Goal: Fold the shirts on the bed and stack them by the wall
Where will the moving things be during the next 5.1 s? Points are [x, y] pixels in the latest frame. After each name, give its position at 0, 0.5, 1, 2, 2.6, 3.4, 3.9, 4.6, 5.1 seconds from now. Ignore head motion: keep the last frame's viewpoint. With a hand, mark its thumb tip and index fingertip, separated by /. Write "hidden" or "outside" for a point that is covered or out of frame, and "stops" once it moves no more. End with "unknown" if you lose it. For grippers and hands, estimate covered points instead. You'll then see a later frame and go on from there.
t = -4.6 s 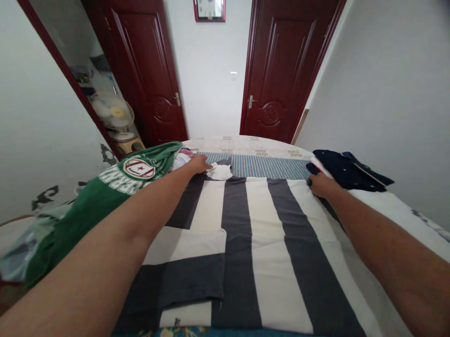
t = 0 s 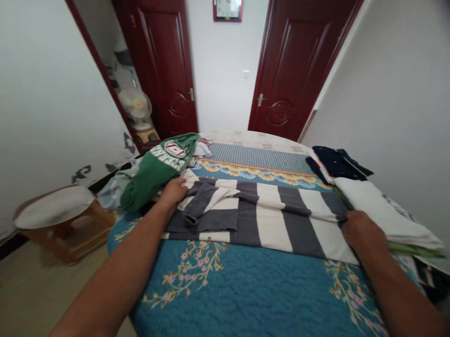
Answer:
left hand: [186, 189]/[187, 183] [192, 186]/[196, 183] [191, 195]/[189, 196] [184, 186]/[187, 183] [183, 184]/[183, 184] [180, 186]/[184, 182] [180, 187]/[184, 183] [199, 227]/[204, 220] [204, 243]/[211, 228]
right hand: [351, 220]/[344, 224] [345, 221]/[344, 228] [347, 215]/[344, 211] [327, 211]/[322, 209] [233, 200]/[225, 192] [220, 207]/[216, 189] [240, 209]/[236, 211] [254, 228]/[250, 227] [263, 233]/[257, 233]

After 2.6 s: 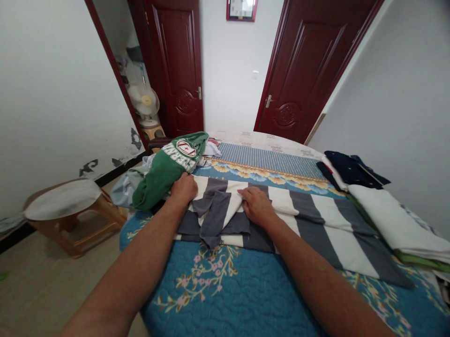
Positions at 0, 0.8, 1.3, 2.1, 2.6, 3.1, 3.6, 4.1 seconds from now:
left hand: [194, 183]/[194, 183] [192, 185]/[195, 181] [191, 186]/[195, 182] [213, 228]/[218, 222] [218, 245]/[225, 230] [201, 219]/[207, 219] [207, 226]/[203, 233] [206, 227]/[200, 233]
right hand: [246, 202]/[237, 193] [234, 210]/[229, 190] [256, 212]/[251, 215] [269, 233]/[265, 232] [279, 239]/[273, 238] [276, 224]/[270, 219] [279, 211]/[278, 211] [281, 211]/[279, 210]

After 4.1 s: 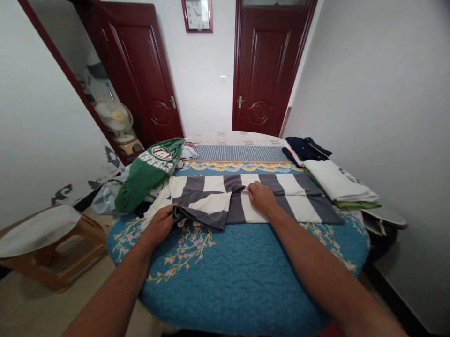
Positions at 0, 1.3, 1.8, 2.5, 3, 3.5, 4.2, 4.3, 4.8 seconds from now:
left hand: [183, 214]/[179, 221] [209, 188]/[207, 181] [201, 185]/[193, 179] [200, 184]/[183, 177] [200, 183]/[183, 177] [200, 183]/[184, 178] [229, 198]/[231, 190] [231, 197]/[233, 194] [226, 187]/[226, 189]
right hand: [250, 191]/[249, 192] [267, 189]/[268, 190] [271, 189]/[274, 192] [252, 172]/[251, 170] [202, 188]/[210, 180] [257, 183]/[260, 175] [309, 183]/[305, 178] [315, 186]/[311, 181] [320, 189]/[320, 186]

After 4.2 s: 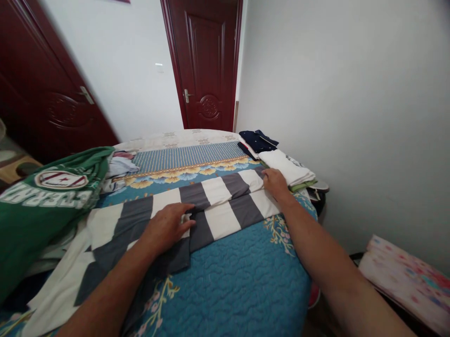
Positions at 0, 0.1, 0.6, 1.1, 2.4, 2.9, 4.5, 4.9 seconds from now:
left hand: [190, 219]/[191, 207] [192, 216]/[194, 211] [184, 205]/[185, 207] [184, 205]/[185, 207] [191, 217]/[191, 218] [174, 213]/[165, 203] [163, 210]/[150, 200] [146, 211]/[122, 207]
right hand: [267, 176]/[263, 172] [273, 178]/[268, 174] [277, 180]/[276, 177] [273, 181]/[271, 176] [278, 178]/[276, 176] [261, 184]/[261, 180] unknown

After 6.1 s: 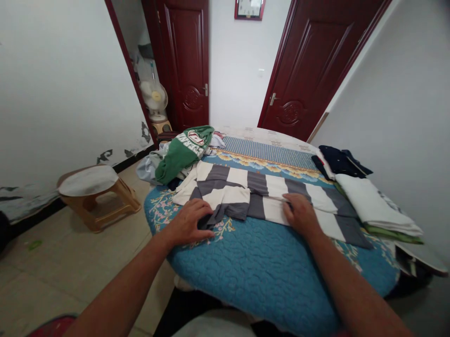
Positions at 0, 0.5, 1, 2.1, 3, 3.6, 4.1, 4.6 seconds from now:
left hand: [214, 229]/[214, 213] [199, 205]/[205, 201] [202, 190]/[205, 190] [210, 171]/[211, 166] [205, 175]/[212, 170] [215, 171]/[213, 170] [219, 169]/[221, 165] [232, 184]/[225, 172]
right hand: [285, 204]/[281, 197] [252, 206]/[247, 206] [256, 209]/[251, 205] [249, 186]/[247, 178] [254, 189]/[251, 178] [252, 190]/[248, 180] [253, 185]/[251, 176] [237, 193]/[241, 182]

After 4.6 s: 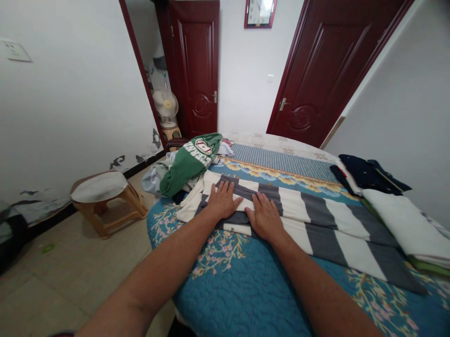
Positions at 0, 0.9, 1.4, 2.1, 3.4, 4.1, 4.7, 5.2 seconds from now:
gray and white striped shirt: [280, 215] [278, 214] [279, 214] [277, 214] [273, 211] stops
left hand: [241, 198]/[234, 184] [236, 194]/[229, 184] [218, 184]/[212, 180] [211, 174]/[211, 166] [246, 194]/[240, 181] [244, 191]/[239, 179] [264, 208]/[265, 205] [263, 202]/[262, 203]
right hand: [247, 209]/[251, 196] [259, 213]/[267, 200] [258, 211]/[260, 201] [258, 212]/[260, 202] [250, 213]/[254, 198] [369, 241]/[372, 231] [390, 242]/[393, 247] [403, 243]/[396, 240]

